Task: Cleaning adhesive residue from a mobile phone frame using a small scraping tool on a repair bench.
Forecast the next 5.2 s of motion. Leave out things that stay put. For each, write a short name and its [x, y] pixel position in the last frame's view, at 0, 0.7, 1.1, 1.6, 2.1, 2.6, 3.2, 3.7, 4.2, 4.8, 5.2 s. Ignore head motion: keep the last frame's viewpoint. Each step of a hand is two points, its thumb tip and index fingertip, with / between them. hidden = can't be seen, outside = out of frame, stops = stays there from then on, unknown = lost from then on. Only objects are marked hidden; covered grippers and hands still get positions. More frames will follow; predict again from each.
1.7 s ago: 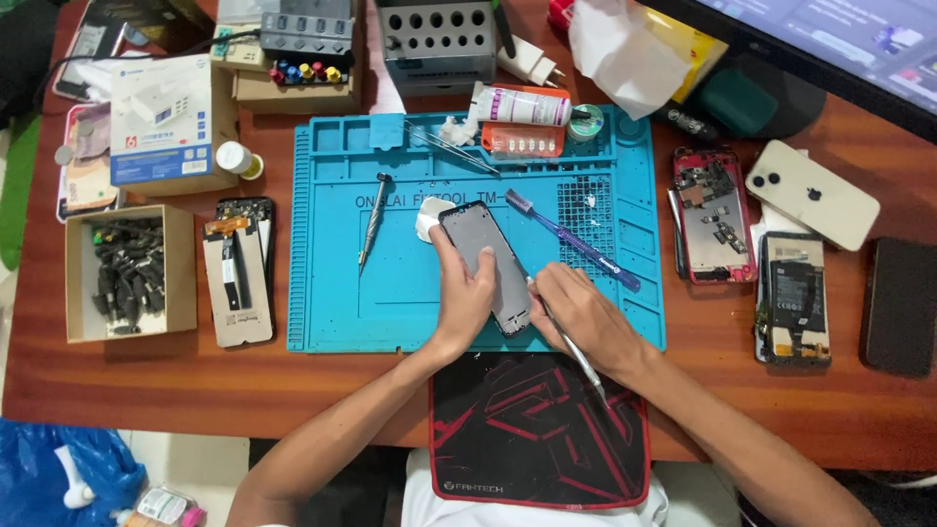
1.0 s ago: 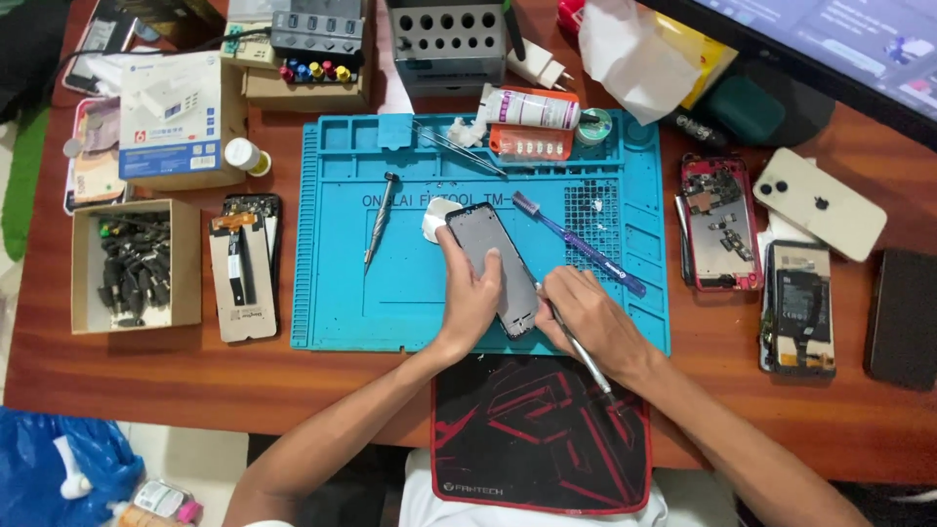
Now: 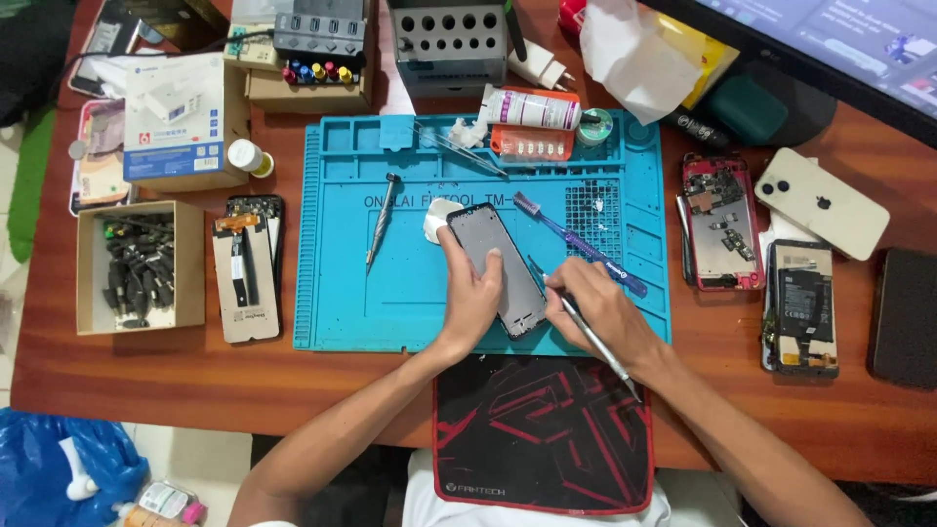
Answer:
black phone frame with gray inner plate: [499, 269] [494, 264] [493, 265] [493, 263] [493, 264] [488, 267] [491, 266] [491, 268] [500, 275] [505, 281] [510, 290]
silver pen-shaped scraping tool: [587, 331] [591, 336] [586, 334] [584, 332] [585, 333] [567, 326] [574, 333] [567, 310] [569, 309] [576, 312] [581, 320]
left hand: [502, 253]/[443, 219] [495, 252]/[453, 208] [498, 248]/[444, 210] [498, 246]/[442, 208] [495, 249]/[441, 211] [497, 248]/[441, 211] [497, 247]/[439, 211] [498, 251]/[445, 213] [509, 261]/[460, 218] [509, 261]/[466, 213] [510, 264]/[499, 222]
right hand: [553, 291]/[551, 293] [552, 291]/[553, 286] [544, 307]/[545, 294] [548, 303]/[546, 296] [546, 303]/[545, 298] [534, 296]/[535, 298] [534, 302]/[545, 310] [530, 280]/[536, 287] [529, 280]/[540, 286] [538, 285]/[542, 289] [545, 291]/[545, 289]

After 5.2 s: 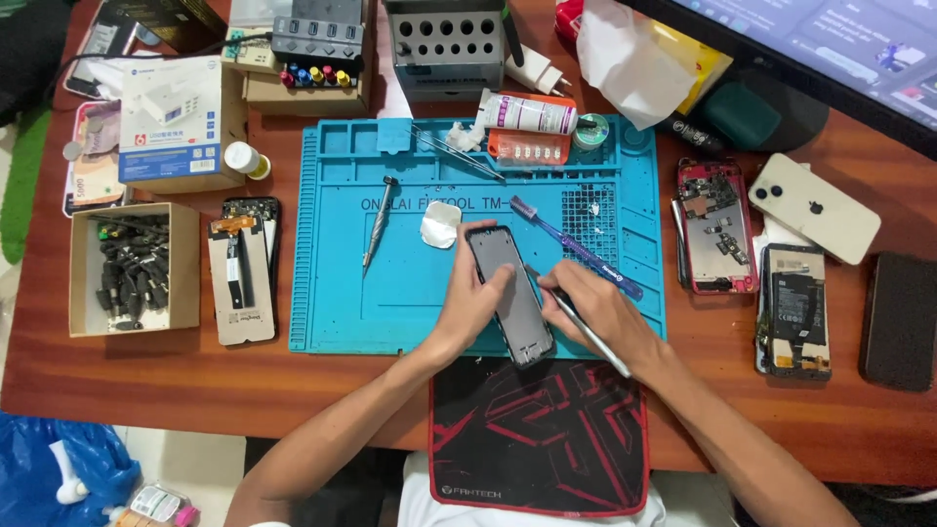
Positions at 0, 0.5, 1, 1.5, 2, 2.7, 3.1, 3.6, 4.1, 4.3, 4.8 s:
silver pen-shaped scraping tool: [580, 324] [570, 314] [572, 317] [578, 327] [573, 327] [588, 342] [578, 331] [581, 327] [582, 344] stops
right hand: [544, 295]/[544, 293] [536, 281]/[538, 286] [537, 287]/[540, 290] [540, 294]/[549, 304] [538, 295]/[548, 306] [548, 314]/[562, 322] [541, 301]/[555, 310] [540, 299]/[557, 310] [543, 311]/[548, 306] stops

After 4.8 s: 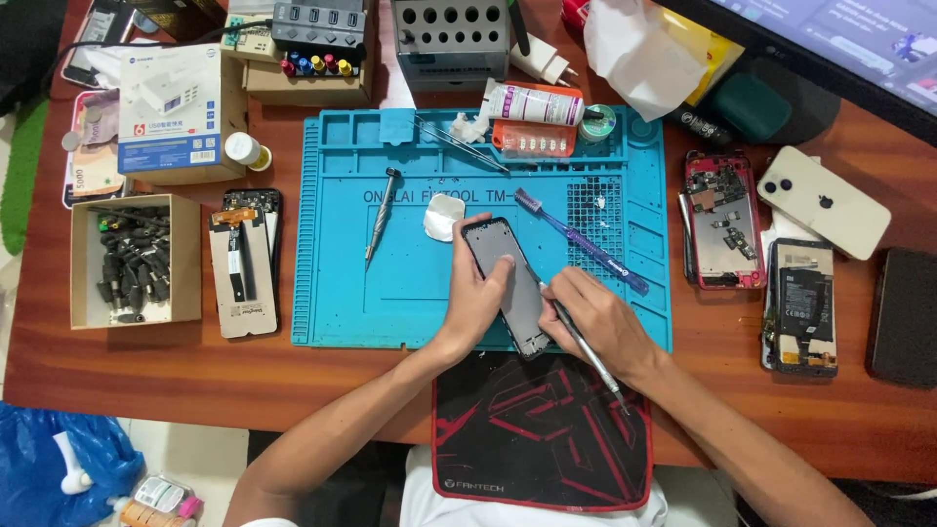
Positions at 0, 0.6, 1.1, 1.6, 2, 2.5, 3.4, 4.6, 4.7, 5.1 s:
silver pen-shaped scraping tool: [581, 343] [581, 341] [580, 340] [580, 330] [581, 319] [577, 326] [570, 317] [573, 314] [579, 320] [576, 313]
right hand: [545, 301]/[547, 303] [546, 298]/[552, 304] [546, 298]/[546, 301] [548, 293]/[549, 296] [548, 291]/[549, 284] [545, 293]/[543, 293] [536, 287]/[542, 293] [538, 282]/[544, 289] [542, 291]/[550, 297] [538, 282]/[546, 290]

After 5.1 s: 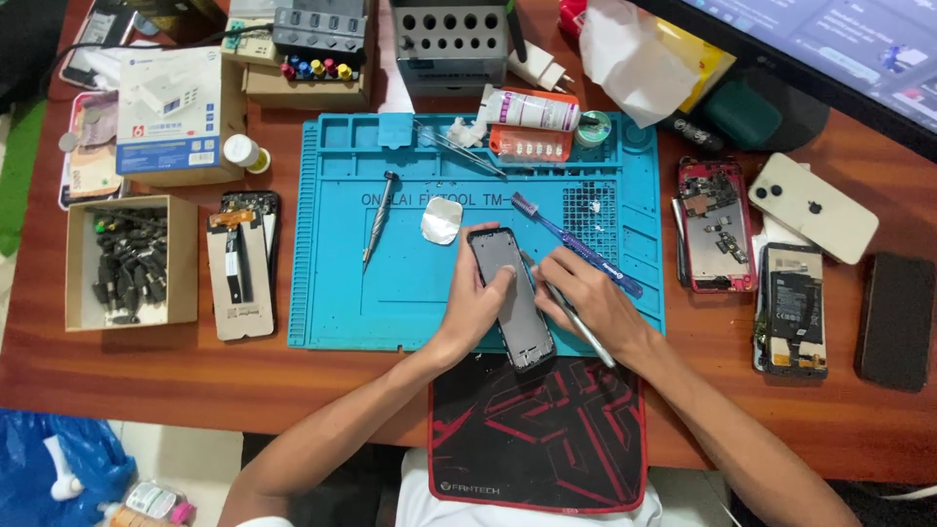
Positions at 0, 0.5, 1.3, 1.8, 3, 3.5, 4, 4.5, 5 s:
silver pen-shaped scraping tool: [571, 315] [571, 322] [564, 300] [573, 337] [568, 326] stops

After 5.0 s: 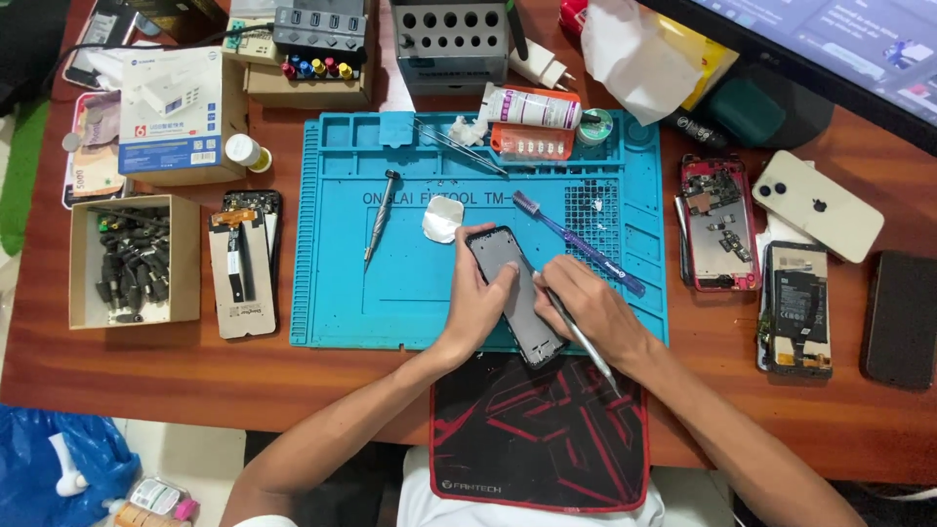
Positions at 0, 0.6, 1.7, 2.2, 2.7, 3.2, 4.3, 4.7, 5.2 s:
black phone frame with gray inner plate: [515, 296] [516, 295] [520, 301] [521, 303] [520, 302] [520, 303] [514, 292] [527, 307] [530, 317]
silver pen-shaped scraping tool: [574, 328] [573, 322] [568, 311] [574, 319] [572, 315] [572, 318] [588, 298] [596, 292] [578, 292]
left hand: [511, 271]/[494, 230] [510, 268]/[493, 228] [516, 276]/[502, 233] [515, 276]/[501, 233] [515, 275]/[501, 233] [517, 277]/[503, 236] [514, 264]/[496, 223] [536, 281]/[522, 231] [540, 291]/[536, 243]
right hand: [534, 289]/[541, 294] [533, 278]/[538, 283] [531, 268]/[533, 270] [539, 278]/[542, 285] [535, 277]/[541, 283] [533, 278]/[540, 283] [552, 254]/[548, 248] [544, 254]/[544, 242] [552, 254]/[558, 259]

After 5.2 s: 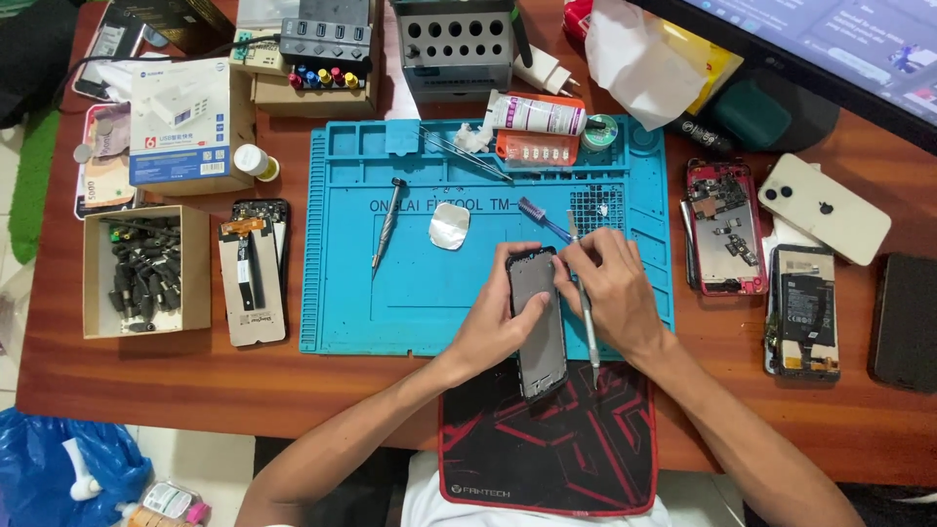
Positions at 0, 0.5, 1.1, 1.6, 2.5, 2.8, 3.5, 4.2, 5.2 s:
black phone frame with gray inner plate: [537, 324] [529, 306] [517, 297] [516, 296] [517, 296] [517, 298] [521, 303] [520, 305] [508, 313]
silver pen-shaped scraping tool: [584, 297] [612, 282] [592, 309] [587, 316] [581, 313] [583, 317] [574, 295] [573, 299] [600, 336]
left hand: [546, 298]/[542, 250] [538, 282]/[526, 234] [520, 269]/[504, 227] [517, 271]/[503, 229] [516, 269]/[504, 228] [517, 270]/[505, 230] [520, 273]/[509, 234] [521, 274]/[513, 235] [519, 278]/[489, 237]
right hand: [558, 260]/[564, 264] [588, 242]/[594, 257] [554, 279]/[557, 272] [551, 284]/[553, 281] [549, 287]/[559, 292] [547, 287]/[551, 290] [541, 265]/[539, 264] [546, 270]/[543, 270] [560, 290]/[561, 288]

